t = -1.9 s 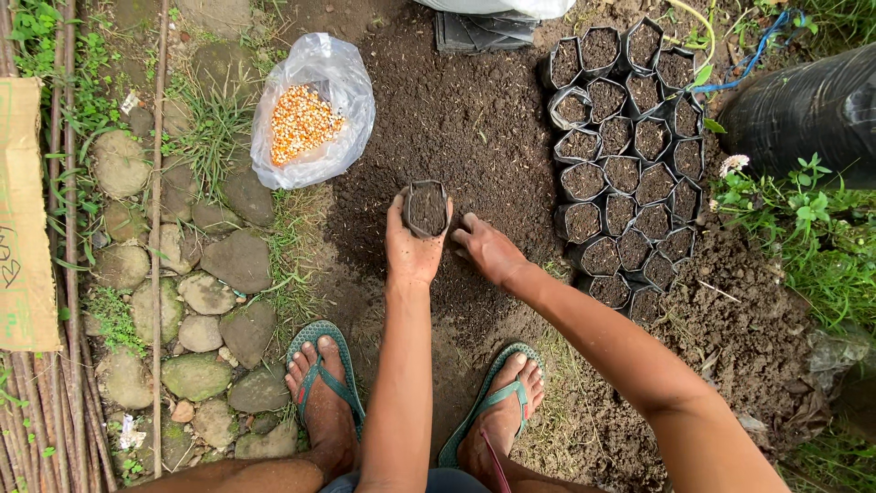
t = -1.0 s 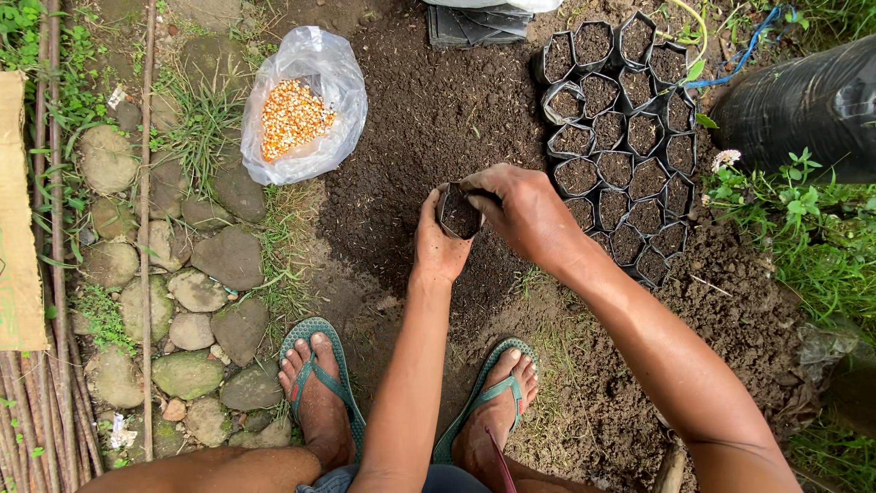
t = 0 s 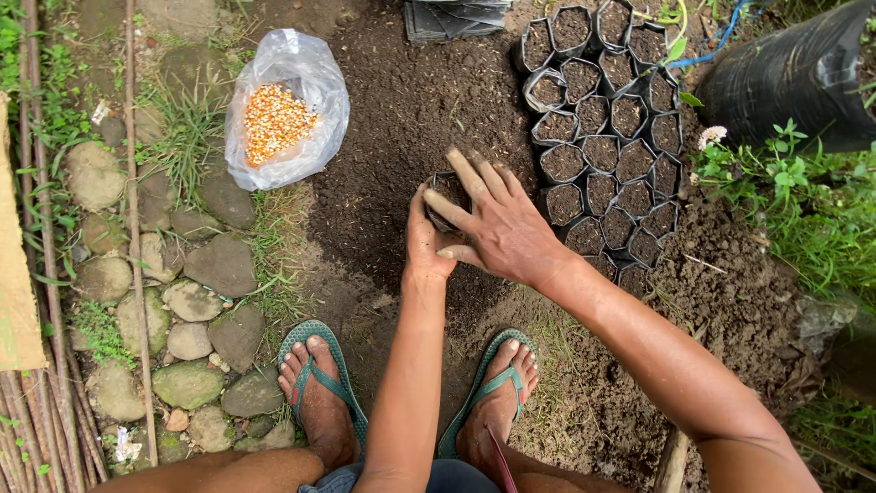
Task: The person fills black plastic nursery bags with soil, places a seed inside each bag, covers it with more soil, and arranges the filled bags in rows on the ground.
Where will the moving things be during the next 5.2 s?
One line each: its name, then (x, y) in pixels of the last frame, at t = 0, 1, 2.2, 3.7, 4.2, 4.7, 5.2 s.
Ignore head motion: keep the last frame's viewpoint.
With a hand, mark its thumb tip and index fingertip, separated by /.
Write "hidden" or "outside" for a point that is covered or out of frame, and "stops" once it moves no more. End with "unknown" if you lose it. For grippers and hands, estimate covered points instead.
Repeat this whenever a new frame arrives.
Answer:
soil-filled black nursery bag: (446, 201) (527, 198) (558, 268) stops
stack of flat black bags: (454, 19) (454, 19) (454, 19) (454, 19) (454, 19) (447, 27) (433, 58)
left hand: (425, 183)/(443, 179) (498, 174)/(521, 154) (533, 277)/(529, 263) (460, 218)/(454, 198) (414, 208)/(422, 202) (394, 210)/(401, 204) (418, 216)/(424, 208)
right hand: (440, 256)/(421, 194) (543, 228)/(513, 181) (568, 290)/(551, 250) (484, 277)/(500, 290) (482, 29)/(491, 46) (477, 29)/(486, 28) (463, 55)/(483, 49)

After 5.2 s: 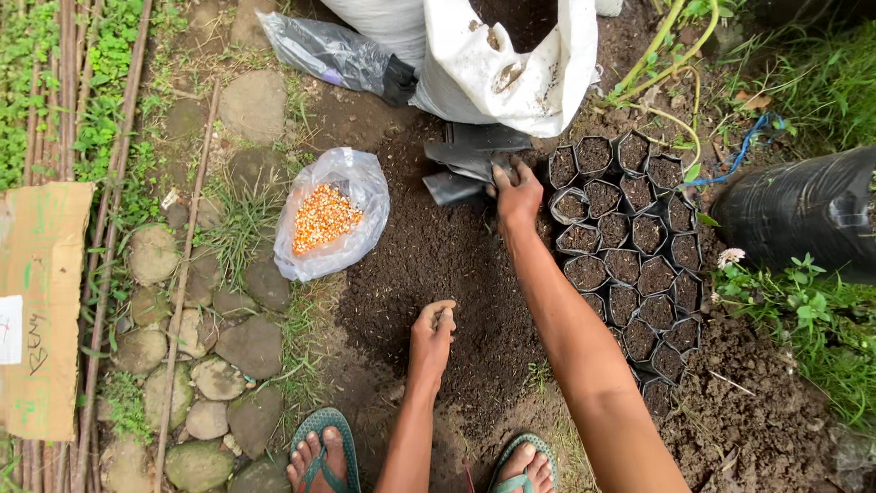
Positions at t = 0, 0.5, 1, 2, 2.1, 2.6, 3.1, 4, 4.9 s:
black plastic nursery bag: (472, 162) (475, 145) (443, 182) (471, 335) (473, 333) (488, 366) (474, 372) (479, 353) (494, 349)
stack of flat black bags: (469, 171) (450, 149) (468, 158) stops
left hand: (445, 313)/(450, 303) (420, 312)/(428, 304) (398, 225)/(407, 218) (474, 282)/(461, 295) (472, 268)/(465, 290) (498, 312)/(498, 321) (472, 304)/(476, 320) (474, 302)/(457, 307) (477, 340)/(477, 306)
right hand: (496, 167)/(514, 162) (463, 146)/(472, 147) (447, 143)/(467, 160) (497, 289)/(499, 299) (492, 293)/(496, 296) (504, 333)/(505, 324) (494, 343)/(501, 346) (499, 328)/(496, 316) (517, 316)/(521, 318)

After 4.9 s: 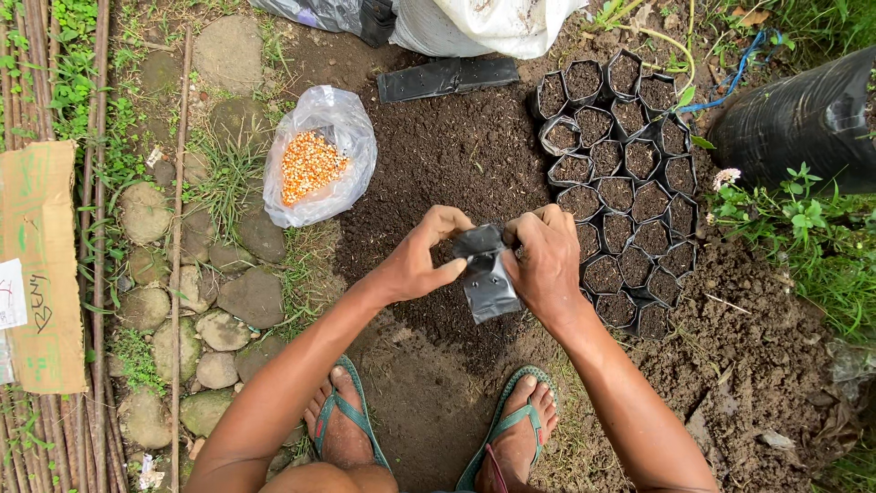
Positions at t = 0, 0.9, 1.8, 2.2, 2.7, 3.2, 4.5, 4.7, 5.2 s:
black plastic nursery bag: (486, 274) (463, 277) (489, 274) (492, 272) (489, 274) (493, 267) (490, 270) (483, 276) (466, 264)
left hand: (468, 264)/(466, 233) (462, 227)/(459, 248) (477, 240)/(465, 261) (477, 238)/(470, 258) (479, 236)/(474, 254) (486, 255)/(477, 257) (484, 235)/(479, 250) (470, 238)/(467, 249) (461, 221)/(457, 245)
right hand: (508, 243)/(511, 243) (483, 243)/(491, 241) (502, 245)/(499, 246) (499, 242)/(498, 255) (487, 259)/(494, 269) (508, 249)/(505, 245) (514, 252)/(516, 255) (500, 257)/(508, 237) (560, 251)/(555, 264)

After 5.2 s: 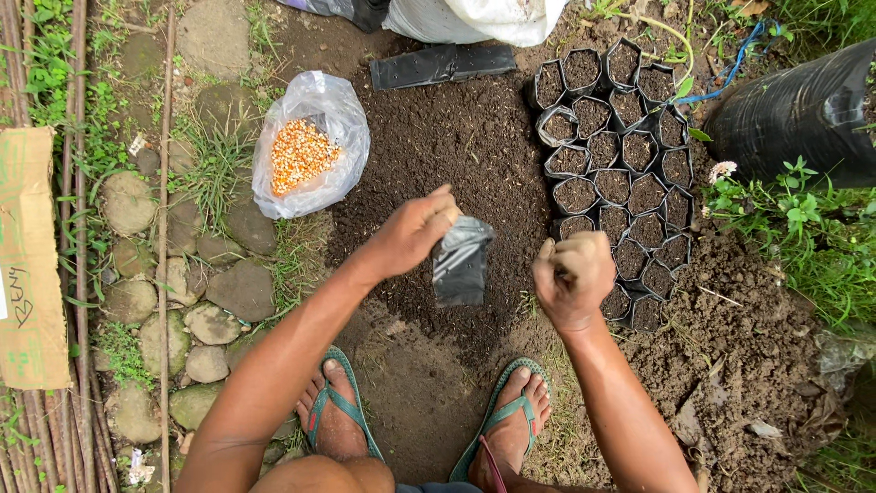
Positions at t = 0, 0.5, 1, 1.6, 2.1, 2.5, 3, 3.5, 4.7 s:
black plastic nursery bag: (461, 260) (478, 282) (489, 273) (489, 275) (490, 265) (498, 265) (489, 285) (483, 285) (500, 292)
left hand: (457, 216)/(452, 240) (480, 237)/(465, 253) (477, 222)/(465, 247) (485, 235)/(484, 250) (491, 229)/(478, 250) (477, 228)/(478, 249) (491, 257)/(484, 259) (486, 262)/(470, 267) (495, 289)/(487, 284)
right hand: (557, 246)/(551, 260) (503, 254)/(503, 257) (512, 255)/(522, 262) (519, 254)/(517, 257) (508, 249)/(512, 250) (549, 257)/(535, 212) (490, 269)/(498, 261) (500, 253)/(501, 263) (493, 256)/(500, 268)

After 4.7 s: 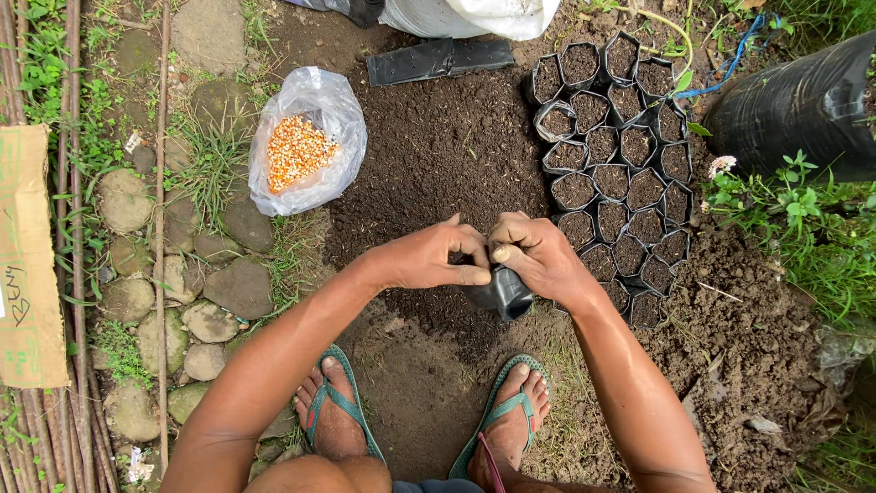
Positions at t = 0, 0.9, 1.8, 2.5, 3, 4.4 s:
black plastic nursery bag: (500, 288) (487, 281) (480, 283) (474, 282) (468, 281) (462, 282)
left hand: (494, 285)/(486, 279) (496, 282)/(482, 263) (478, 248)/(468, 259) (482, 238)/(472, 249) (488, 239)/(472, 247) (472, 268)/(461, 257)
right hand: (492, 251)/(499, 264) (497, 238)/(500, 222) (494, 252)/(506, 262) (491, 248)/(483, 234) (480, 269)/(481, 252) (487, 273)/(489, 277)

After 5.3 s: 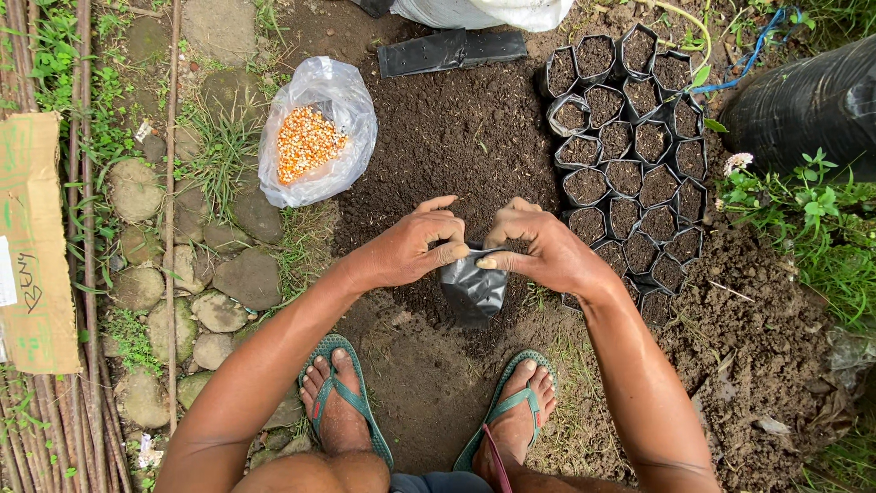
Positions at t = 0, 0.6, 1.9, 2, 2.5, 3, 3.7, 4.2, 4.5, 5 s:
black plastic nursery bag: (474, 283) (463, 276) (400, 216) (389, 211) (370, 199) (361, 197) (373, 203) (407, 214) (404, 210) (438, 213)
left hand: (473, 248)/(460, 261) (483, 269)/(470, 256) (377, 211)/(376, 202) (363, 203)/(361, 197) (342, 194)/(338, 191) (337, 194)/(331, 191) (353, 198)/(346, 194) (386, 209)/(382, 207) (383, 206)/(376, 204) (419, 210)/(414, 207)
right hand: (485, 264)/(490, 262) (486, 267)/(487, 267) (500, 261)/(519, 237) (481, 279)/(507, 252) (420, 232)/(420, 220) (394, 252)/(385, 239) (405, 228)/(400, 213) (443, 233)/(457, 198) (437, 239)/(436, 224) (465, 250)/(468, 236)

